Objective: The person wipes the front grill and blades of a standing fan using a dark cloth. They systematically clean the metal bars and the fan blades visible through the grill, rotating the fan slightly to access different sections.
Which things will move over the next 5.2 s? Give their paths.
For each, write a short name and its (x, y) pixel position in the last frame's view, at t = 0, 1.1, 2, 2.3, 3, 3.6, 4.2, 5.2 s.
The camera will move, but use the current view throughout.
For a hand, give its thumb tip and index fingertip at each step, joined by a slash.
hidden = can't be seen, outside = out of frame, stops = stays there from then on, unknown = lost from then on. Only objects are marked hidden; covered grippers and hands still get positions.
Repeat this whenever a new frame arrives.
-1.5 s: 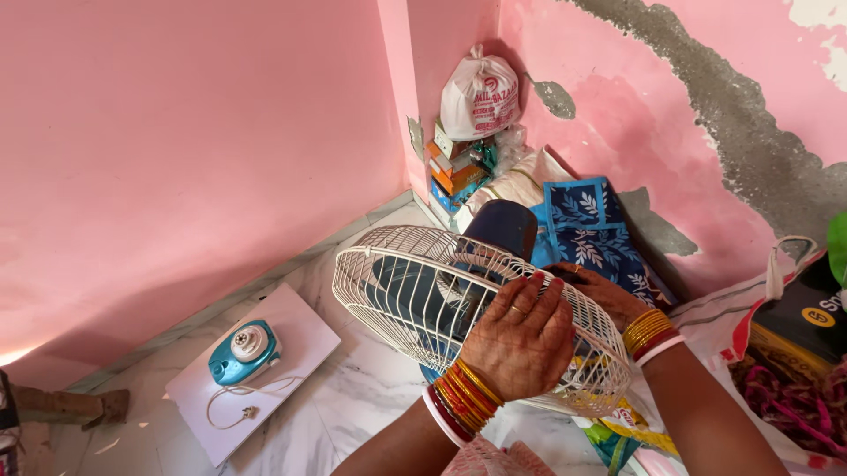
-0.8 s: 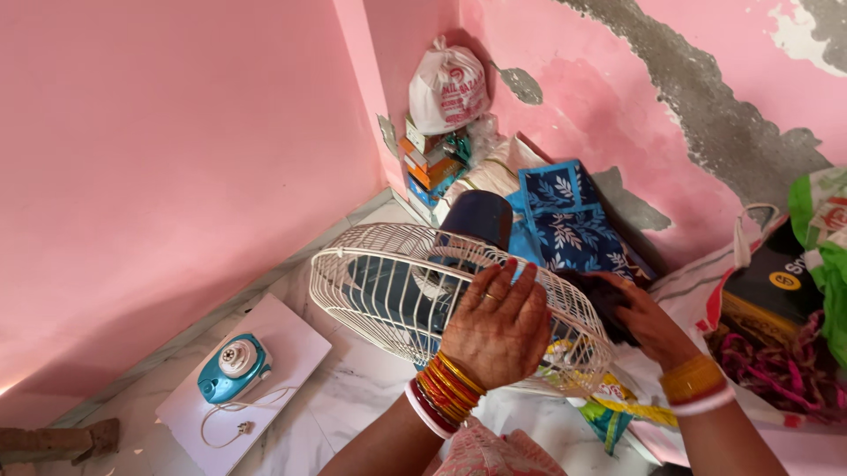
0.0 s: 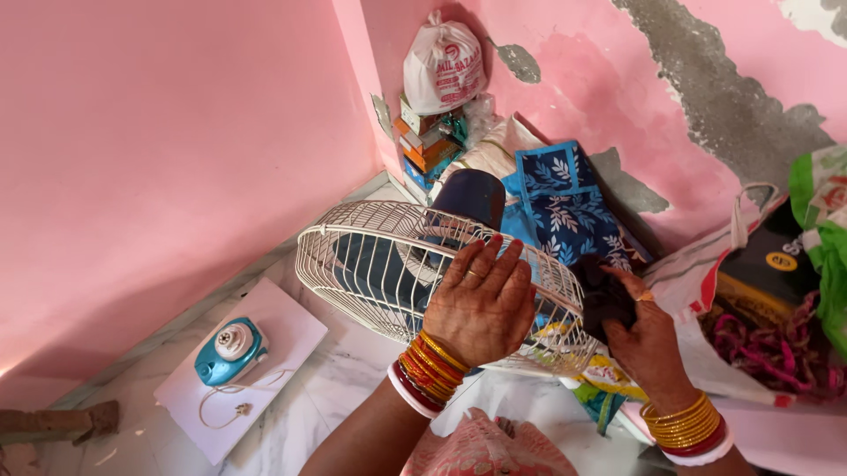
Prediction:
blue standing fan with white grill: (443, 280) (433, 282) (430, 284) (430, 298) (431, 290) (427, 280) (426, 292) (434, 287)
dark cloth: (603, 296) (548, 329) (526, 329) (485, 286) (494, 313) (502, 308) (458, 274) (424, 252)
left hand: (530, 294)/(523, 261) (523, 301)/(531, 259) (470, 263)/(471, 220) (449, 259)/(450, 217) (445, 257)/(447, 214) (438, 253)/(438, 209) (421, 245)/(423, 201) (412, 257)/(418, 197)
right hand: (613, 321)/(608, 268) (519, 356)/(538, 334) (495, 351)/(503, 328) (462, 314)/(472, 256) (451, 339)/(469, 306) (460, 341)/(462, 315) (436, 323)/(432, 258) (397, 286)/(391, 235)

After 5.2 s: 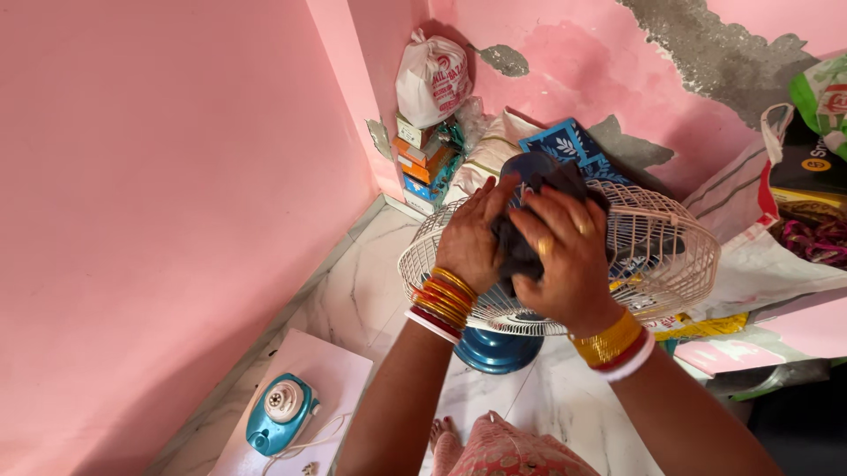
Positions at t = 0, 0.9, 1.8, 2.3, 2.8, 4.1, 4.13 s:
dark cloth: (545, 218) (547, 207) (548, 221) (573, 304) (573, 229) (583, 296) (584, 299)
left hand: (516, 233)/(514, 174) (496, 242)/(509, 184) (501, 219)/(503, 184) (501, 219)/(504, 186) (496, 221)/(500, 186) stops
right hand: (520, 260)/(513, 210) (547, 258)/(522, 219) (509, 269)/(526, 221) (573, 320)/(568, 327) (547, 268)/(566, 240) (556, 313)/(576, 307) (558, 315)/(576, 307)

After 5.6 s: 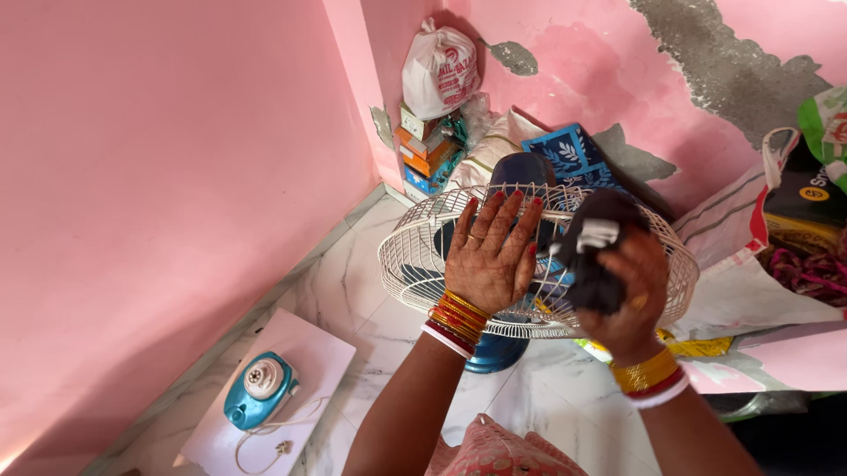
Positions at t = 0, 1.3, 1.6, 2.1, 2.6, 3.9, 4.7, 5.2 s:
blue standing fan with white grill: (532, 258) (549, 258) (544, 264) (542, 266) (542, 265) (557, 269) (552, 243) (541, 243)
dark cloth: (598, 245) (635, 286) (625, 277) (617, 251) (600, 232) (507, 197) (533, 187) (536, 189)
left hand: (531, 246)/(536, 200) (536, 245)/(543, 200) (535, 248)/(541, 204) (540, 252)/(545, 208) (540, 254)/(544, 207) (484, 210)/(484, 132) (534, 198)/(527, 168) (527, 188)/(535, 172)
right hand: (571, 292)/(608, 251) (599, 309)/(632, 296) (596, 312)/(621, 280) (599, 267)/(621, 249) (590, 249)/(615, 217) (550, 280)/(538, 213) (570, 217)/(566, 188) (569, 219)/(568, 196)

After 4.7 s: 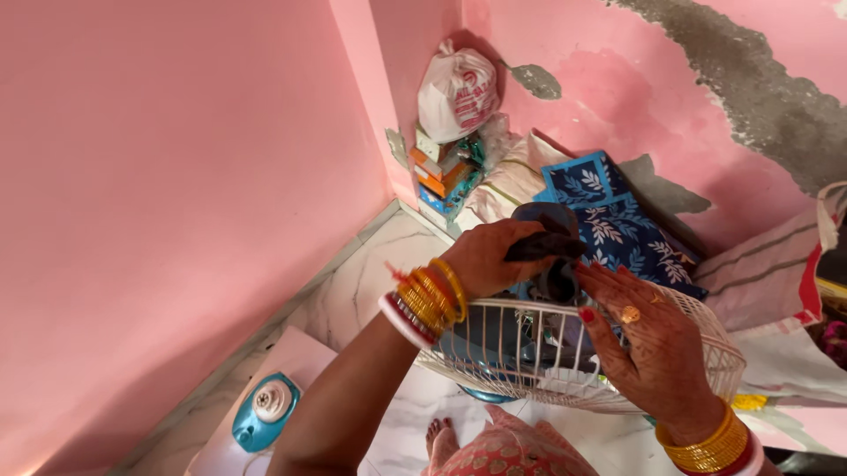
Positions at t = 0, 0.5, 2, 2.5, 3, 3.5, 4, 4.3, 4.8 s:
blue standing fan with white grill: (562, 337) (551, 332) (539, 333) (546, 331) (544, 337) (549, 347) (536, 326) (531, 327) (529, 331)
dark cloth: (545, 251) (549, 249) (549, 262) (539, 267) (518, 272) (526, 274) (495, 268) (498, 269) (500, 279)
left hand: (546, 265)/(540, 227) (539, 249)/(548, 228) (530, 269)/(546, 256) (540, 271)/(546, 278) (509, 276)/(511, 274) (517, 282)/(514, 282) (489, 269)/(503, 256) (491, 269)/(505, 261) (495, 278)/(509, 273)
right hand: (585, 310)/(581, 276) (583, 308)/(584, 281) (573, 323)/(581, 279) (555, 347)/(564, 273) (553, 371)/(545, 278) (568, 341)/(536, 294) (546, 384)/(512, 299) (550, 362)/(513, 293) (538, 359)/(506, 303)

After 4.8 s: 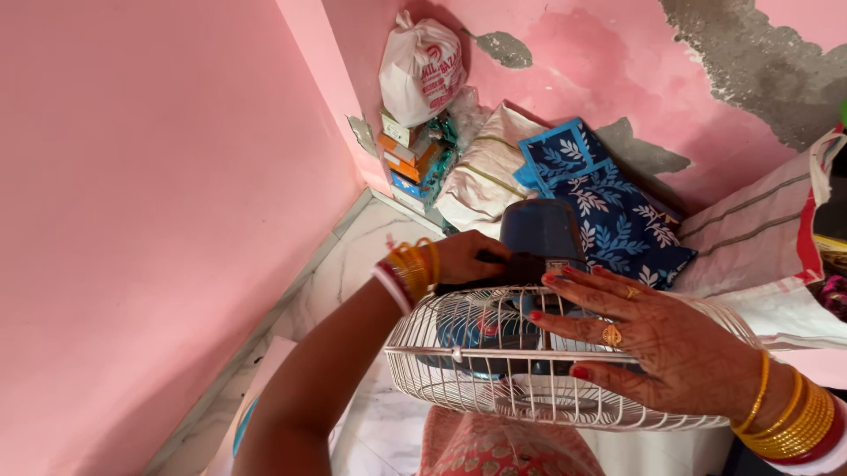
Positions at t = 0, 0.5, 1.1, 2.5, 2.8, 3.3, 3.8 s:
blue standing fan with white grill: (562, 344) (579, 336) (566, 340) (569, 332) (577, 339) (575, 343) (568, 343)
dark cloth: (506, 271) (506, 260) (483, 265) (504, 264) (503, 248) (499, 241) (488, 311)
left hand: (502, 272)/(514, 263) (494, 265)/(505, 255) (480, 269)/(492, 265) (492, 290)/(511, 262) (494, 254)/(509, 237) (481, 261)/(498, 244) (501, 398)/(520, 305)
right hand: (576, 373)/(533, 316) (541, 359)/(538, 287) (503, 351)/(506, 282) (544, 307)/(547, 272) (558, 315)/(565, 275) (566, 305)/(573, 267) (563, 302)/(571, 261)

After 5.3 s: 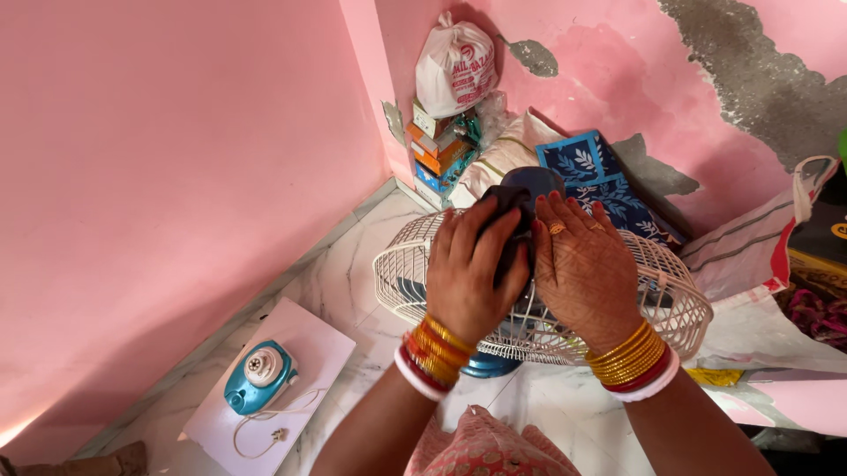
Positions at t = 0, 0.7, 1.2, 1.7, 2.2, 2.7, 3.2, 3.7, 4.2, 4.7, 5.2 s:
blue standing fan with white grill: (536, 280) (542, 284) (545, 285) (533, 289) (536, 293) (531, 299) (542, 296) (547, 303) (547, 303) (547, 308) (537, 308)
dark cloth: (506, 218) (502, 227) (514, 262) (519, 223) (524, 274) (559, 264) (599, 250) (567, 314) (617, 240) (585, 312) (643, 263)
left hand: (522, 253)/(512, 215) (516, 242)/(499, 221) (533, 303)/(524, 264) (532, 229)/(512, 197) (537, 317)/(535, 273) (566, 304)/(586, 280) (607, 283)/(606, 239) (568, 351)/(578, 338) (634, 268)/(638, 223) (585, 355)/(601, 337) (653, 296)/(645, 232)
right hand: (538, 227)/(543, 203) (541, 225)/(546, 195) (546, 222)/(548, 202) (559, 241)/(566, 213) (581, 237)/(594, 213) (611, 239)/(602, 215) (620, 235)/(603, 234) (612, 251)/(601, 222) (643, 275)/(648, 234) (662, 283)/(649, 249) (657, 290)/(653, 258)

